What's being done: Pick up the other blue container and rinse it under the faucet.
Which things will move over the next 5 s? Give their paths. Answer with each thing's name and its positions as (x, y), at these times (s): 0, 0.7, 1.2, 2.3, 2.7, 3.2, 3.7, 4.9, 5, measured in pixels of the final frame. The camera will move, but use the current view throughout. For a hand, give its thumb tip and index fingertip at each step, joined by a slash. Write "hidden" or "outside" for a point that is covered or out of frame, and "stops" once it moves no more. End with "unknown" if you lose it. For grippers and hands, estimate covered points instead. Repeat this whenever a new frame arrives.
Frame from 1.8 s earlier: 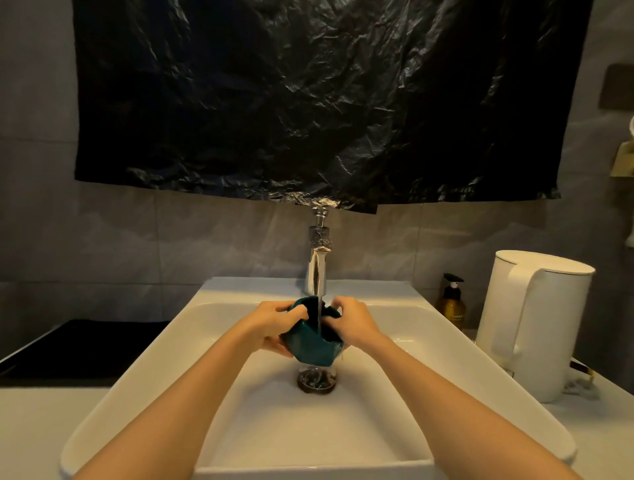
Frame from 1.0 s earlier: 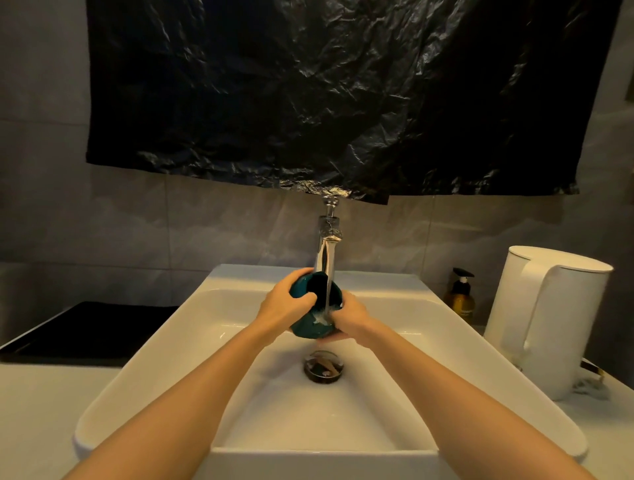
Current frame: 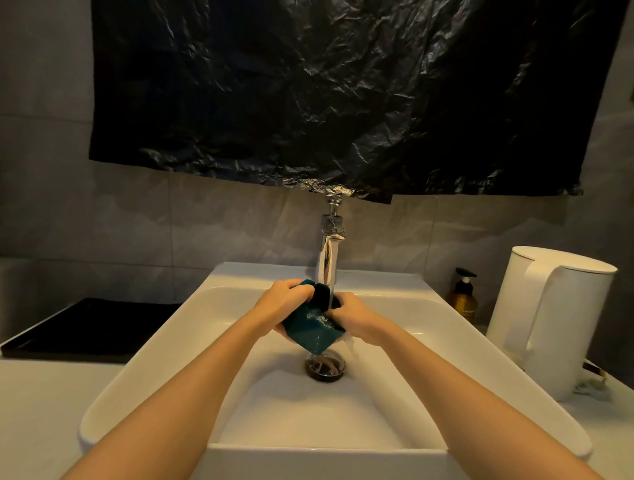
teal faceted ceramic container: (314, 318) (317, 321) (310, 324) (312, 319) (312, 321) (319, 303) (318, 316) (309, 322) (310, 325)
left hand: (309, 291)/(316, 292) (315, 291)/(320, 284) (308, 295)/(318, 292) (311, 290)/(319, 284) (310, 293)/(315, 298) (317, 286)/(314, 274) (312, 294)/(318, 280) (304, 302)/(304, 300) (306, 304)/(304, 303)
right hand: (324, 312)/(318, 309) (326, 310)/(331, 319) (324, 332)/(316, 321) (327, 313)/(323, 312) (324, 310)/(320, 313) (324, 304)/(323, 305) (334, 305)/(337, 313) (324, 336)/(313, 317) (326, 326)/(320, 318)

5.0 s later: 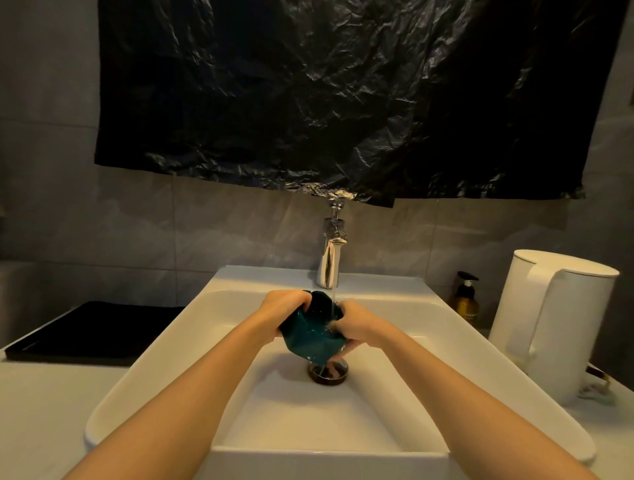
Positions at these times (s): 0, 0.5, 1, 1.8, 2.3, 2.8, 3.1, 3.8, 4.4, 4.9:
teal faceted ceramic container: (313, 328) (315, 309) (317, 314) (348, 326) (333, 307) (336, 297) (340, 293) (333, 293) (342, 300) (338, 309)
left hand: (308, 307)/(306, 306) (312, 292)/(313, 275) (307, 304)/(310, 299) (330, 308)/(339, 296) (329, 296)/(321, 300) (349, 309)/(331, 311) (324, 302)/(327, 308) (326, 275)/(334, 276) (341, 268)/(345, 276) (343, 274)/(345, 288)
right hand: (328, 329)/(322, 321) (316, 320)/(317, 310) (328, 312)/(321, 306) (349, 296)/(350, 303) (343, 285)/(340, 282) (355, 288)/(348, 275) (358, 284)/(359, 267) (337, 292)/(347, 270) (333, 262)/(324, 289) (333, 274)/(323, 305)

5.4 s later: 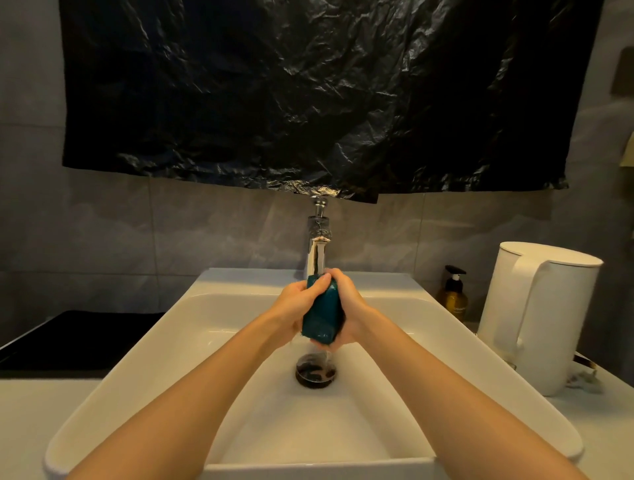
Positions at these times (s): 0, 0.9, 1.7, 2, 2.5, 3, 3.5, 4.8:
left hand: (331, 278)/(333, 287) (323, 293)/(325, 288) (329, 281)/(332, 283) (312, 266)/(314, 278) (310, 268)/(319, 274) (326, 288)/(331, 287) (323, 285)/(330, 283) (314, 270)/(324, 276)
right hand: (319, 274)/(306, 305) (309, 277)/(304, 296) (328, 265)/(311, 293) (313, 267)/(307, 276) (317, 270)/(315, 265) (319, 272)/(311, 295) (316, 269)/(316, 271) (322, 269)/(312, 267)

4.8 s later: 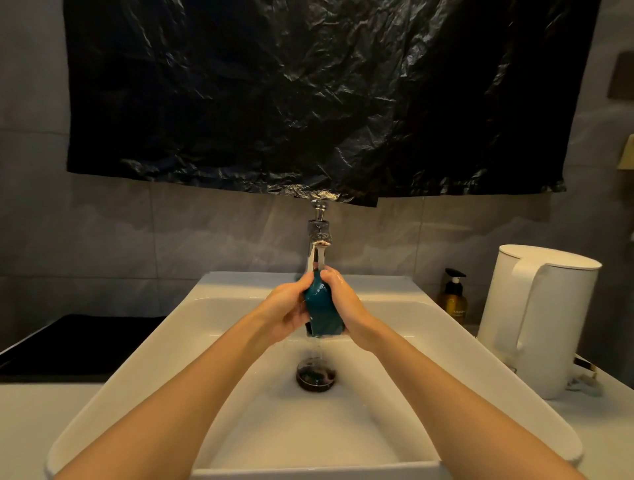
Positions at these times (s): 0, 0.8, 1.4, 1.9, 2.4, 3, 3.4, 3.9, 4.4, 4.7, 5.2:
teal faceted ceramic container: (323, 305) (325, 309) (321, 308) (321, 300) (328, 301) (329, 299) (321, 307) (321, 305) (311, 304) (301, 301) (309, 312)
left hand: (315, 274)/(324, 280) (330, 294)/(334, 294) (331, 301)/(333, 297) (329, 278)/(326, 285) (324, 279)/(327, 281) (328, 284)/(331, 282) (328, 301)/(329, 291) (330, 308)/(333, 293) (293, 272)/(304, 284) (289, 263)/(298, 283) (295, 273)/(308, 289)
right hand: (322, 273)/(312, 271) (311, 276)/(312, 284) (325, 274)/(307, 300) (322, 265)/(310, 286) (329, 268)/(318, 282) (325, 274)/(315, 285) (320, 275)/(309, 288) (321, 270)/(304, 294) (310, 274)/(306, 268) (305, 281)/(305, 261) (302, 287)/(309, 268)

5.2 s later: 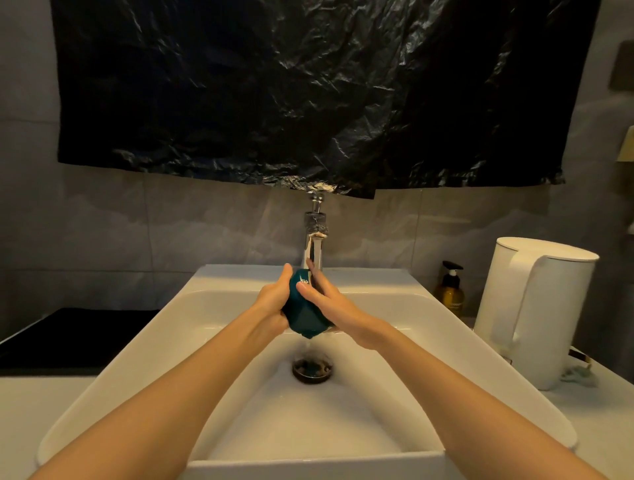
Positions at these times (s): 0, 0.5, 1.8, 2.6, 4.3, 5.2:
teal faceted ceramic container: (305, 305) (309, 302) (300, 303) (290, 292) (294, 292) (306, 298)
left hand: (291, 265)/(304, 282) (299, 266)/(311, 281) (298, 274)/(306, 288) (276, 248)/(298, 272) (283, 251)/(299, 281) (334, 283)/(323, 281)
right hand: (299, 279)/(305, 260) (296, 270)/(300, 261) (316, 281)/(304, 281) (308, 277)/(296, 283) (312, 278)/(301, 282) (340, 273)/(320, 293)

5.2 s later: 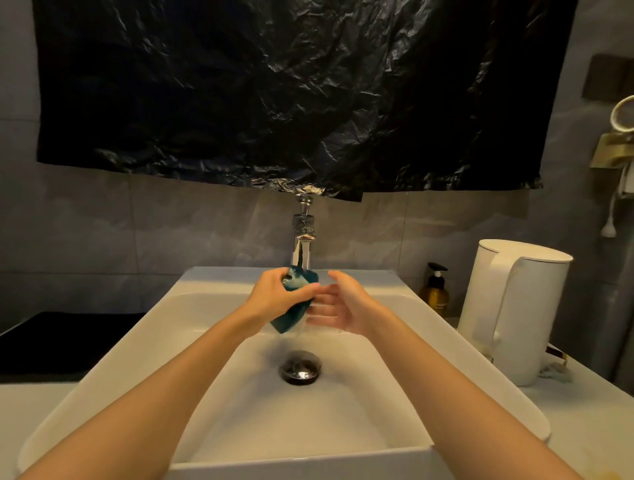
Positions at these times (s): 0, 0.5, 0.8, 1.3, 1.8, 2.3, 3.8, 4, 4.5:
teal faceted ceramic container: (294, 300) (317, 299) (307, 300) (300, 308) (299, 307) (302, 315) (314, 313) (289, 312) (113, 304)
left hand: (322, 284)/(310, 282) (323, 303)/(311, 299) (292, 295)/(287, 284) (293, 307)/(287, 305) (292, 312)/(283, 306) (293, 313)/(284, 302) (294, 313)/(297, 289) (276, 318)/(273, 301) (103, 302)/(113, 295)
right hand: (328, 274)/(308, 294) (331, 295)/(325, 291) (319, 292)/(311, 293) (329, 257)/(326, 241) (305, 218)/(295, 196) (312, 300)/(322, 284) (327, 297)/(323, 301) (304, 289)/(313, 267) (116, 337)/(112, 310)

